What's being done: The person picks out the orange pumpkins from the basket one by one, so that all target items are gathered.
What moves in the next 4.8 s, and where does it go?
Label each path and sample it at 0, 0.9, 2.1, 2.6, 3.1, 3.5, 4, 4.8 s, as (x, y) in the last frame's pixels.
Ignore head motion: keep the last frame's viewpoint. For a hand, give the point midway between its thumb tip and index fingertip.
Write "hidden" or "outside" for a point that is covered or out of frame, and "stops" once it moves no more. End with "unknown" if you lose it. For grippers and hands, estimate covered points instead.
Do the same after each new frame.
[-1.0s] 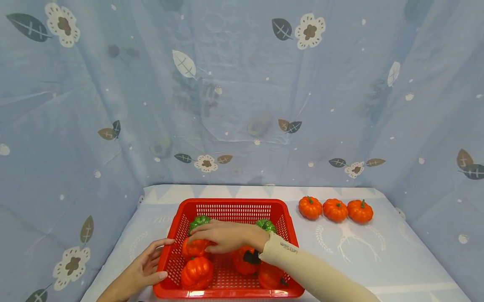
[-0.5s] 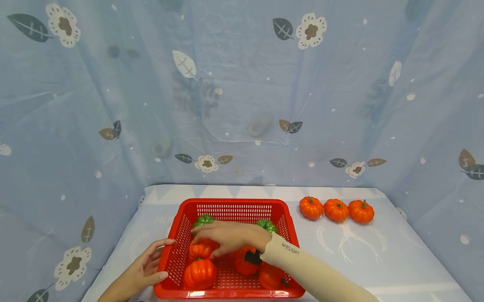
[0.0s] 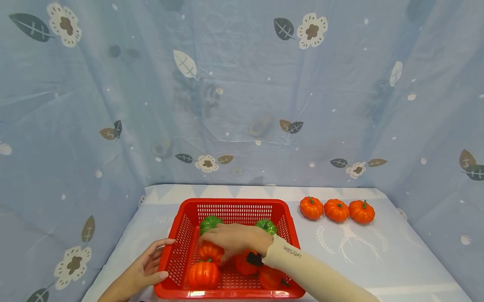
orange pumpkin: (211, 252) (221, 256) (237, 233) (256, 227) (279, 221) (294, 221) (311, 224) (322, 234)
right hand: (207, 258) (217, 260) (229, 233) (250, 226) (275, 219) (291, 218) (308, 222) (320, 232)

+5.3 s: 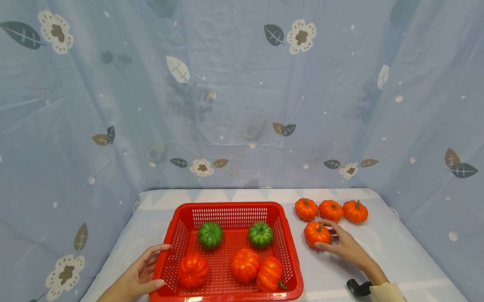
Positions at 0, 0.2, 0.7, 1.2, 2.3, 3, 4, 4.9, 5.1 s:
right hand: (316, 233) (316, 232) (316, 232) (319, 219) (260, 214) (226, 231) (186, 264) (189, 281) (188, 280)

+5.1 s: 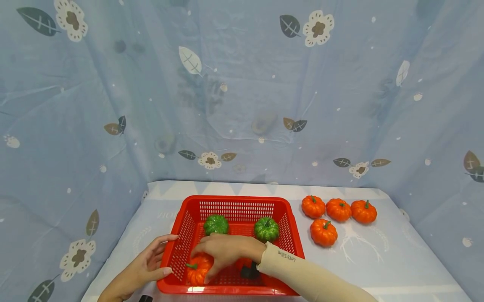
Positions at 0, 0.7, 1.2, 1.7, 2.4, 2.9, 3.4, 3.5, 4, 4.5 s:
orange pumpkin: (200, 269) (206, 248) (218, 237) (235, 228) (262, 219) (279, 216) (302, 215) (308, 215) (331, 218) (348, 223)
right hand: (194, 271) (201, 249) (212, 238) (230, 226) (259, 217) (277, 214) (301, 212) (307, 213) (331, 216) (349, 221)

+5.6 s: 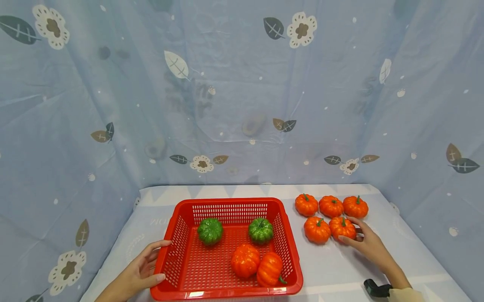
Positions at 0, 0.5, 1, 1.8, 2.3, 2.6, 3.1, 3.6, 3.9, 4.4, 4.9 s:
orange pumpkin: (245, 261) (245, 261) (245, 261) (245, 261) (245, 261) (245, 261) (242, 262) (238, 251) (236, 248) (232, 242) (236, 232)
right hand: (341, 228) (342, 218) (321, 208) (273, 211) (235, 229) (228, 254) (234, 267) (231, 256) (228, 253) (223, 245) (229, 234)

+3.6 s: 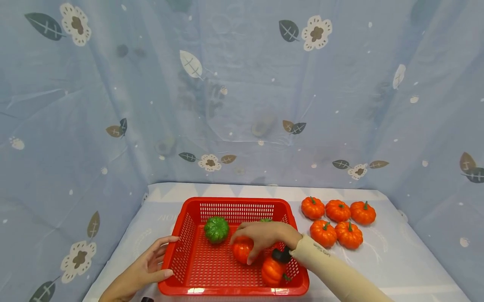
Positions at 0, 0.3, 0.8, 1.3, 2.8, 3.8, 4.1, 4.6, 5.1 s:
orange pumpkin: (244, 250) (242, 247) (238, 241) (243, 231) (275, 216) (306, 220) (318, 221) (340, 224) (359, 228)
right hand: (236, 254) (234, 252) (230, 243) (236, 232) (270, 215) (303, 218) (316, 217) (338, 222) (359, 226)

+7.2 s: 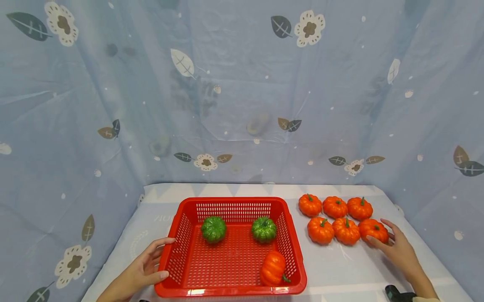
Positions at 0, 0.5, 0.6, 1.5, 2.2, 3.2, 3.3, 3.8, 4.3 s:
orange pumpkin: (273, 268) (273, 268) (273, 268) (273, 268) (273, 271) (250, 261) (256, 263) (251, 262) (250, 268)
right hand: (374, 226) (368, 213) (358, 212) (277, 233) (261, 265) (247, 248) (247, 251) (243, 262) (245, 271)

